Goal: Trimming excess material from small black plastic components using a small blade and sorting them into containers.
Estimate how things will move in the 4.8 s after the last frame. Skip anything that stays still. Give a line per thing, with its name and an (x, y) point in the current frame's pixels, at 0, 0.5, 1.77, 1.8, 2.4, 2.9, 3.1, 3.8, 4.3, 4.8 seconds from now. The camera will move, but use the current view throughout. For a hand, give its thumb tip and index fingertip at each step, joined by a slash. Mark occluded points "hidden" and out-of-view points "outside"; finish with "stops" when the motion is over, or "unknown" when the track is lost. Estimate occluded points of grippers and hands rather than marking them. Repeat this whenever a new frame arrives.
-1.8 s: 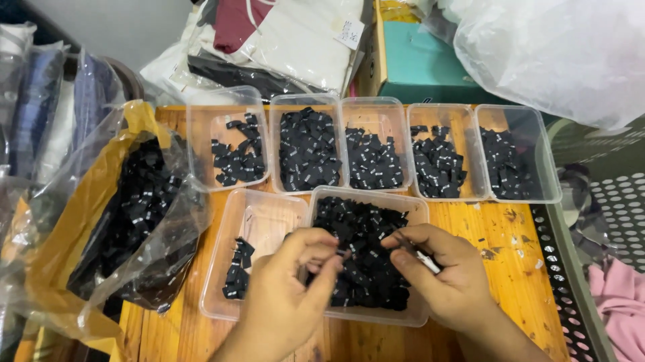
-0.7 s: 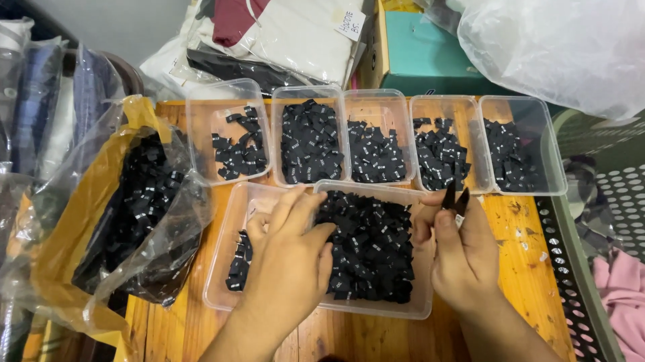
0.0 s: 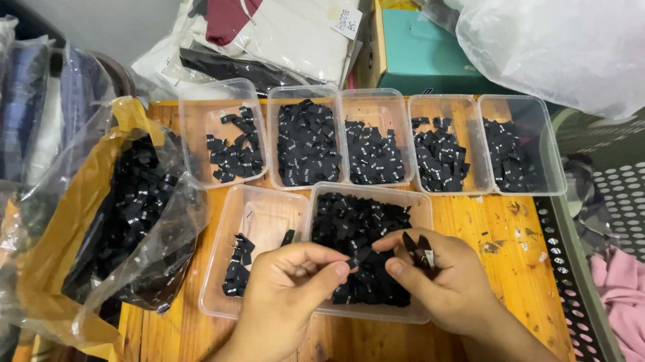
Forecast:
thread snips with dark blades: (422, 256) (421, 258) (381, 265) (376, 265) (360, 277) (361, 284) (360, 284) (360, 283) (361, 282) (366, 274)
small black label: (354, 263) (370, 268) (348, 264) (347, 264) (341, 270) (344, 275) (343, 275) (344, 276) (345, 274) (348, 272)
left hand: (348, 266)/(351, 263) (360, 276)/(363, 276) (343, 268)/(347, 263) (342, 267)/(346, 265) (337, 270)/(338, 274) (340, 276)/(340, 283) (340, 277)/(341, 283) (340, 277)/(339, 283) (342, 274)/(343, 282) (343, 274)/(346, 278)
right hand: (391, 262)/(381, 250) (385, 262)/(382, 264) (391, 268)/(364, 288) (387, 271)/(363, 291) (366, 290)/(355, 296) (363, 300)/(353, 297) (364, 299)/(353, 298) (363, 297)/(354, 298) (366, 294)/(358, 299) (376, 292)/(363, 288)

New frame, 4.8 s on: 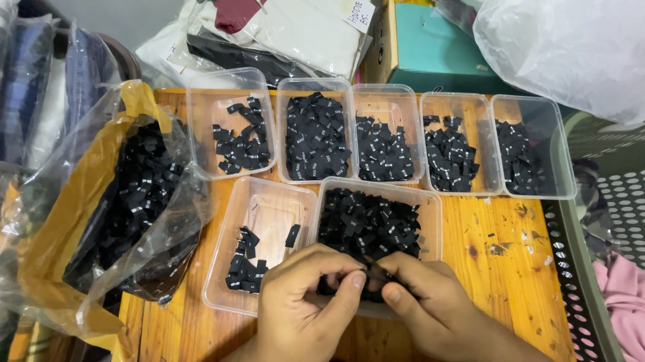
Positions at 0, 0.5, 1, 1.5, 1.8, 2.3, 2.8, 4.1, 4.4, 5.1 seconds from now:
thread snips with dark blades: (379, 271) (419, 271) (429, 256) (429, 272) (427, 268) (416, 269) (382, 276) (371, 279) stops
small black label: (364, 268) (381, 276) (378, 266) (360, 282) (379, 276) (374, 279) (355, 268) (356, 272) stops
left hand: (359, 271)/(361, 274) (375, 284)/(377, 261) (380, 283)/(374, 267) (367, 288)/(357, 284) (371, 281)/(372, 276) (373, 285)/(376, 288) (353, 271)/(355, 283) (357, 276)/(357, 283) stops
right hand: (390, 289)/(374, 285) (389, 278)/(385, 272) (400, 264)/(393, 265) (395, 276)/(386, 261) (393, 275)/(386, 267) (382, 278)/(386, 281) (394, 276)/(365, 292) (382, 294)/(364, 286) (382, 294)/(365, 288) (382, 295)/(368, 291)

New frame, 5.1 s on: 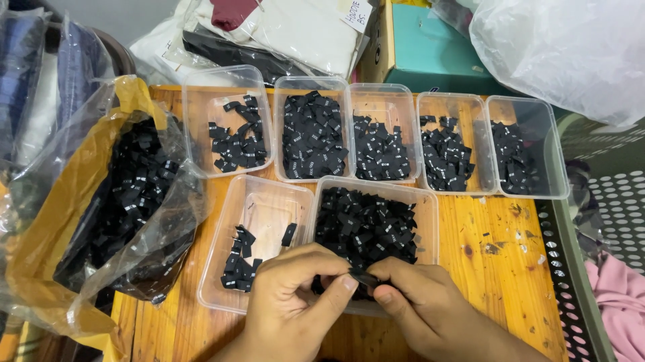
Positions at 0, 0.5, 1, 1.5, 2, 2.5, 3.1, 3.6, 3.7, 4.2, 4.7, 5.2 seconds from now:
thread snips with dark blades: (367, 279) (366, 280) (411, 269) (418, 271) (518, 165) (463, 233) (407, 241) (411, 325) (408, 328) (432, 277) (420, 273) (411, 277)
small black label: (354, 271) (352, 273) (359, 266) (373, 271) hidden hidden hidden hidden hidden hidden hidden hidden
small black label: hidden hidden hidden hidden hidden hidden hidden (379, 269) (376, 271) (365, 262) (364, 263) (365, 272)
left hand: (353, 276)/(355, 281) (352, 275)/(353, 286) (360, 276)/(359, 255) (369, 294)/(356, 245) (309, 282)/(310, 258) (342, 245)/(347, 234) (339, 253)/(347, 241) (376, 278)/(369, 253) (375, 280)/(368, 254) (362, 269)/(356, 245) (358, 265)/(350, 247) (357, 265)/(347, 247)
right hand: (380, 292)/(365, 289) (379, 292)/(366, 289) (396, 278)/(379, 268) (386, 266)/(383, 263) (492, 162)/(491, 167) (441, 227)/(432, 213) (416, 246)/(407, 235) (406, 275)/(389, 263) (405, 277)/(386, 266) (396, 274)/(387, 258) (382, 281)/(379, 270) (380, 284)/(372, 285)

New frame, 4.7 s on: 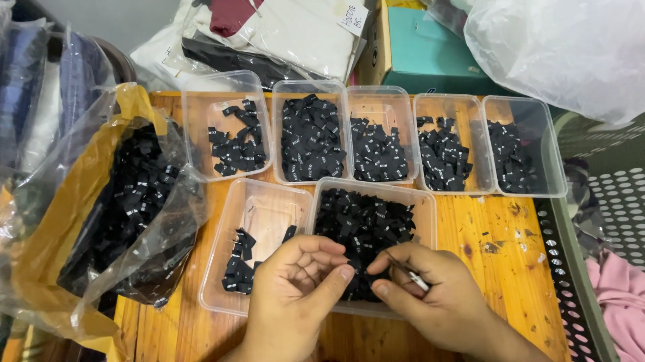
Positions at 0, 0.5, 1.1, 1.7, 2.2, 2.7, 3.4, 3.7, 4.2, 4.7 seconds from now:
thread snips with dark blades: (413, 277) (404, 281) (406, 274) (413, 271) (409, 271) (406, 274) (362, 271) (352, 276) stops
small black label: (357, 267) (359, 276) (364, 278) (372, 284) (373, 284) (378, 291) (339, 262) (333, 266) stops
left hand: (351, 269)/(343, 251) (351, 269)/(340, 252) (356, 277)/(350, 260) (364, 281)/(365, 276) (369, 287)/(368, 287) (374, 294)/(365, 281) (333, 267)/(317, 255) (332, 272)/(317, 259) (334, 271)/(314, 263) (335, 272)/(315, 266)
right hand: (375, 284)/(373, 274) (374, 288)/(367, 289) (371, 285)/(375, 287) (383, 282)/(380, 284) (377, 284)/(382, 288) (383, 287)/(386, 293) (374, 286)/(358, 289) (360, 293)/(349, 290) stops

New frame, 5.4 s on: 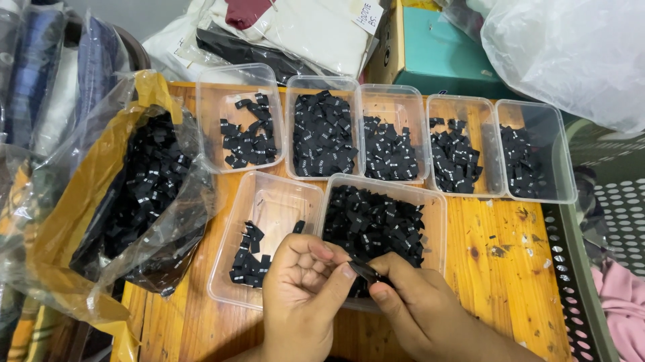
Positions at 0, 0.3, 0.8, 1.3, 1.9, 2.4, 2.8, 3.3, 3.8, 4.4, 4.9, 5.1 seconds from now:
thread snips with dark blades: (367, 271) (367, 272) (369, 272) (377, 268) (372, 272) (371, 270) (384, 261) (371, 269) (369, 268) (403, 257) (373, 264) (368, 268)
left hand: (349, 267)/(328, 261) (348, 268)/(327, 262) (352, 267)/(329, 262) (354, 266)/(332, 255) (354, 269)/(331, 256) (356, 269)/(331, 259) (357, 267)/(333, 260) (344, 261)/(321, 253) (345, 264)/(323, 255) (358, 267)/(337, 258) (344, 258)/(323, 248) (341, 260)/(322, 249)
right hand: (376, 289)/(364, 287) (376, 289)/(365, 287) (379, 288)/(367, 288) (387, 284)/(373, 287) (382, 287)/(365, 288) (380, 286)/(368, 286) (398, 279)/(381, 286) (380, 286)/(367, 287) (379, 284)/(363, 284) (406, 268)/(388, 266) (388, 281)/(370, 282) (378, 286)/(363, 282)

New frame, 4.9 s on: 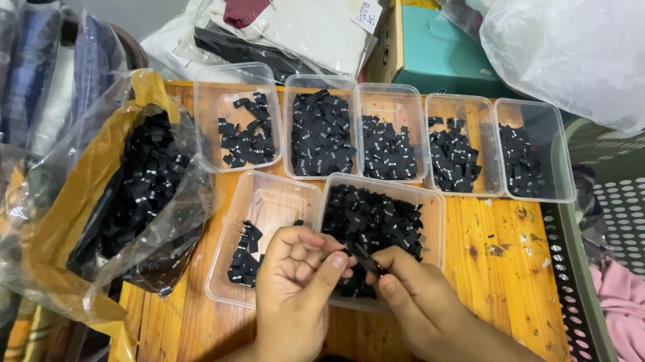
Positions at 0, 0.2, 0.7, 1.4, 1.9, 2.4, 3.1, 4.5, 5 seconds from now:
thread snips with dark blades: (370, 263) (365, 268) (363, 268) (365, 269) (386, 260) (411, 271) (413, 267) (373, 274) (372, 273)
small black label: (347, 252) (343, 253) (345, 256) (347, 257) (354, 261) (373, 272) (357, 275) (357, 269) (357, 268)
left hand: (341, 258)/(320, 247) (338, 259)/(319, 249) (341, 264)/(320, 253) (342, 266)/(321, 254) (349, 266)/(326, 257) (369, 278)/(354, 260) (359, 277)/(348, 276) (358, 272)/(361, 271) (358, 271)/(359, 275)
right hand: (385, 280)/(368, 282) (375, 285)/(361, 282) (374, 285)/(360, 280) (375, 286)/(360, 280) (398, 275)/(377, 274) (381, 277)/(378, 268) (390, 278)/(379, 257) (383, 289)/(369, 283) (384, 287)/(371, 285)

